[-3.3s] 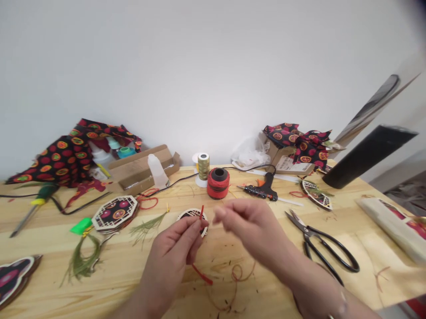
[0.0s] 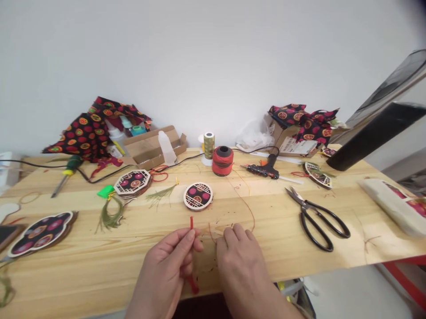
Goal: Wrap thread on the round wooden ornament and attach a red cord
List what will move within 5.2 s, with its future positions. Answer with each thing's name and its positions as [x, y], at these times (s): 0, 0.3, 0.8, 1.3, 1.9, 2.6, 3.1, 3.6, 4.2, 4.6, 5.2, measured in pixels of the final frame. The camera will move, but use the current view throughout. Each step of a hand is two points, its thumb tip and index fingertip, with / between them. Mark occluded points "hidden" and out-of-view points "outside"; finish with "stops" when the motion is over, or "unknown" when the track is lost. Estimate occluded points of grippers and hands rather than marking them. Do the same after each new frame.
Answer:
short red cord: [192, 266] [198, 272] [209, 251] [212, 253] [215, 242] [223, 249] [224, 252] [214, 242] [182, 215] [179, 219] [204, 231]
thin red thread: [250, 230] [250, 225] [245, 227] [246, 228] [245, 222] [245, 219] [247, 214] [249, 213] [246, 208] [241, 208] [246, 212]
left hand: [198, 232]/[200, 238] [203, 229]/[208, 234] [213, 233]/[218, 237] [212, 236]/[219, 239] [218, 239]/[222, 244] [223, 243]/[229, 256] [225, 245]/[229, 251] [208, 224]/[208, 215] [161, 206]/[156, 208] [170, 218]/[160, 224] [198, 228]/[196, 239]
right hand: [223, 246]/[220, 252] [227, 239]/[223, 249] [226, 251]/[218, 261] [226, 248]/[220, 258] [230, 234]/[223, 234] [223, 236]/[232, 256] [225, 231]/[224, 245] [212, 223]/[195, 215] [224, 220]/[218, 231] [241, 204]/[231, 193] [211, 235]/[197, 236]

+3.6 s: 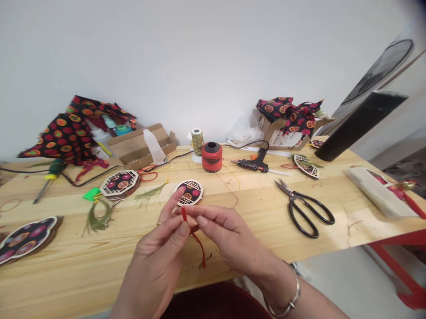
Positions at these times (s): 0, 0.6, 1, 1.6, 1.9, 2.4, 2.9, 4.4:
short red cord: [196, 237] [166, 213] [161, 217] [186, 227] [184, 222] [187, 219] [212, 243] [192, 274]
thin red thread: [233, 207] [231, 203] [225, 202] [230, 206] [230, 200] [232, 190] [233, 193] [225, 206]
left hand: [191, 220]/[191, 212] [142, 205]/[137, 207] [150, 217]/[141, 224] [179, 224]/[178, 235] [171, 218]/[168, 225] [161, 223]/[158, 229] [202, 217]/[208, 205] [204, 223]/[207, 226]
right hand: [195, 219]/[177, 212] [210, 215]/[205, 226] [228, 199]/[217, 189] [194, 230]/[180, 232] [209, 218]/[208, 226] [227, 203]/[227, 211] [220, 220]/[217, 232] [304, 211]/[304, 204]

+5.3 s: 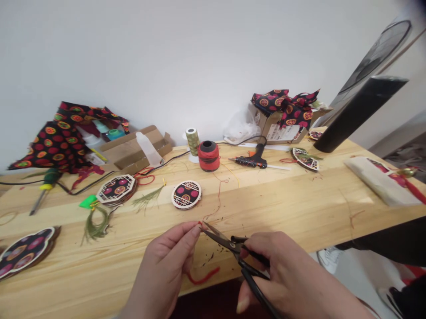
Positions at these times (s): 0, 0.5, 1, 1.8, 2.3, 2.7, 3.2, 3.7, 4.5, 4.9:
short red cord: [190, 276] [192, 278] [193, 280] [194, 280] [187, 266] [180, 268] [190, 279] [195, 281] [198, 285] [177, 276]
black scissors: [244, 258] [240, 251] [239, 250] [241, 250] [243, 251] [288, 212] [305, 207] stops
left hand: [202, 225]/[205, 229] [206, 230]/[207, 240] [206, 230]/[206, 240] [209, 230]/[210, 235] [186, 218]/[189, 220] [177, 216]/[179, 217] [191, 223]/[199, 225] [181, 220]/[205, 229] [206, 234]/[211, 241] [183, 230]/[182, 228]
right hand: [253, 281]/[240, 299] [245, 276]/[237, 295] [242, 273]/[236, 286] [238, 271]/[241, 279] [243, 273]/[241, 293] [284, 215]/[297, 224] [304, 200]/[312, 213] [199, 244]/[198, 221] [202, 226]/[203, 235] [208, 222]/[208, 229]

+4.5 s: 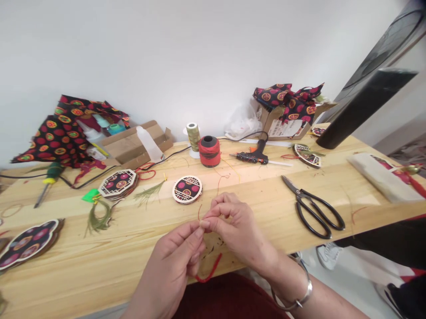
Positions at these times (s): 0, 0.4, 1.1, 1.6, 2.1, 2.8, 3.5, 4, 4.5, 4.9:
short red cord: [198, 276] [178, 267] [184, 267] [194, 268] [192, 263] [195, 259] [199, 265] stops
thin red thread: [218, 191] [213, 195] [214, 200] [220, 197] [209, 202] [205, 200] [209, 199] stops
left hand: [206, 227]/[211, 234] [183, 222]/[183, 221] [188, 220]/[191, 223] [197, 221]/[199, 225] [193, 219]/[199, 221] [195, 218]/[202, 222] [203, 224]/[210, 220] [205, 228]/[208, 223] [206, 226]/[211, 227] [207, 225]/[213, 235]
right hand: [202, 219]/[203, 228] [208, 216]/[208, 223] [214, 217]/[211, 225] [219, 217]/[216, 221] [205, 236]/[202, 245] [211, 221]/[203, 221] [210, 215]/[210, 225] [208, 215]/[210, 225] [205, 219]/[202, 219] [206, 217]/[209, 225]

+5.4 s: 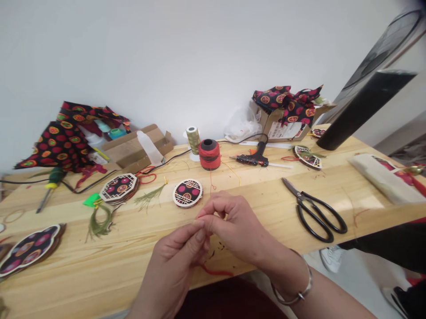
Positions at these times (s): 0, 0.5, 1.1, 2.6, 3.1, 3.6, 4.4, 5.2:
short red cord: [204, 268] [171, 214] [163, 204] [152, 205] [152, 207] [154, 213] [166, 215] [155, 207]
thin red thread: [212, 190] [228, 175] [230, 183] [219, 188] [214, 189] [208, 191] [229, 186] [231, 178]
left hand: [206, 231]/[210, 229] [162, 199]/[167, 201] [155, 198]/[156, 189] [142, 202]/[135, 211] [147, 205]/[145, 208] [153, 207]/[158, 210] [167, 211]/[171, 207] [137, 206]/[134, 207]
right hand: [199, 218]/[199, 230] [174, 191]/[151, 189] [171, 208]/[173, 224] unknown

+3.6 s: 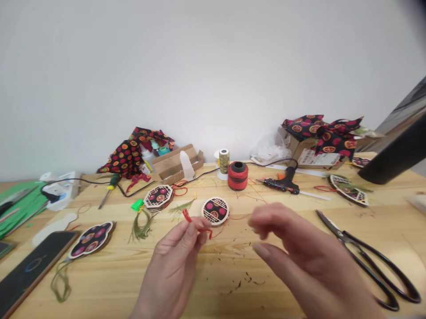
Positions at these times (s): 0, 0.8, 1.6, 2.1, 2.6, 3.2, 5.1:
short red cord: [200, 228] [210, 232] [200, 222] [206, 224] [233, 240] [235, 248] [225, 279]
thin red thread: [246, 215] [267, 213] [267, 205] [267, 201] [272, 210] [270, 214] [262, 226]
left hand: [199, 222]/[203, 226] [209, 227]/[214, 225] [187, 219]/[185, 220] [187, 224]/[183, 224] [211, 233]/[220, 217] [234, 248]/[240, 240] [231, 241]/[229, 241]
right hand: [251, 240]/[244, 226] [213, 216]/[197, 224] [233, 223]/[241, 236] [248, 219]/[255, 232] [242, 240]/[238, 252] [246, 240]/[242, 252] unknown

